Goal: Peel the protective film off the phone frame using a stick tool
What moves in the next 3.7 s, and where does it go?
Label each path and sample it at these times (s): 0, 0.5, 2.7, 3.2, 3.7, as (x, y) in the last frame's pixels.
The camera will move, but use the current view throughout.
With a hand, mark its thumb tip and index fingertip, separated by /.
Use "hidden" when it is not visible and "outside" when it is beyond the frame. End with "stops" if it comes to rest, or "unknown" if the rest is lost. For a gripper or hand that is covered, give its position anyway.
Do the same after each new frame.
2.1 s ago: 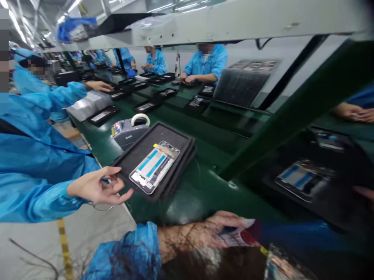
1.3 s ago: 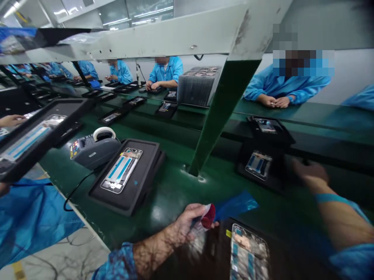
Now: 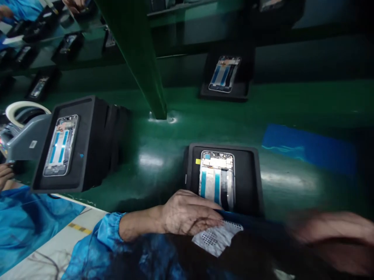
blue film sheet: (245, 222) (235, 214) (235, 212) (242, 235) (247, 241)
white sticker sheet with black dots: (216, 237) (219, 241) (218, 236) (220, 245) (224, 251)
black stick tool: (303, 221) (294, 222) (294, 202) (298, 179) (290, 173)
left hand: (211, 227)/(213, 222) (220, 232)/(220, 226) (224, 227)/(222, 220) (214, 242)/(214, 234) (209, 251)/(210, 241)

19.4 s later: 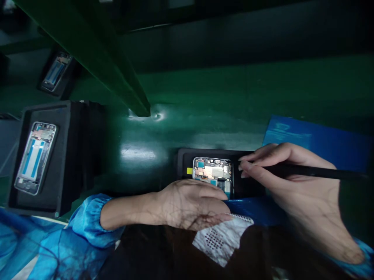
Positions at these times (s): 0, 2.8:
blue film sheet: (251, 210) (233, 216)
white sticker sheet with black dots: (220, 239) (208, 238)
left hand: (221, 218)/(217, 211) (210, 220)/(210, 214)
right hand: (239, 162)/(254, 170) (314, 279)/(301, 271)

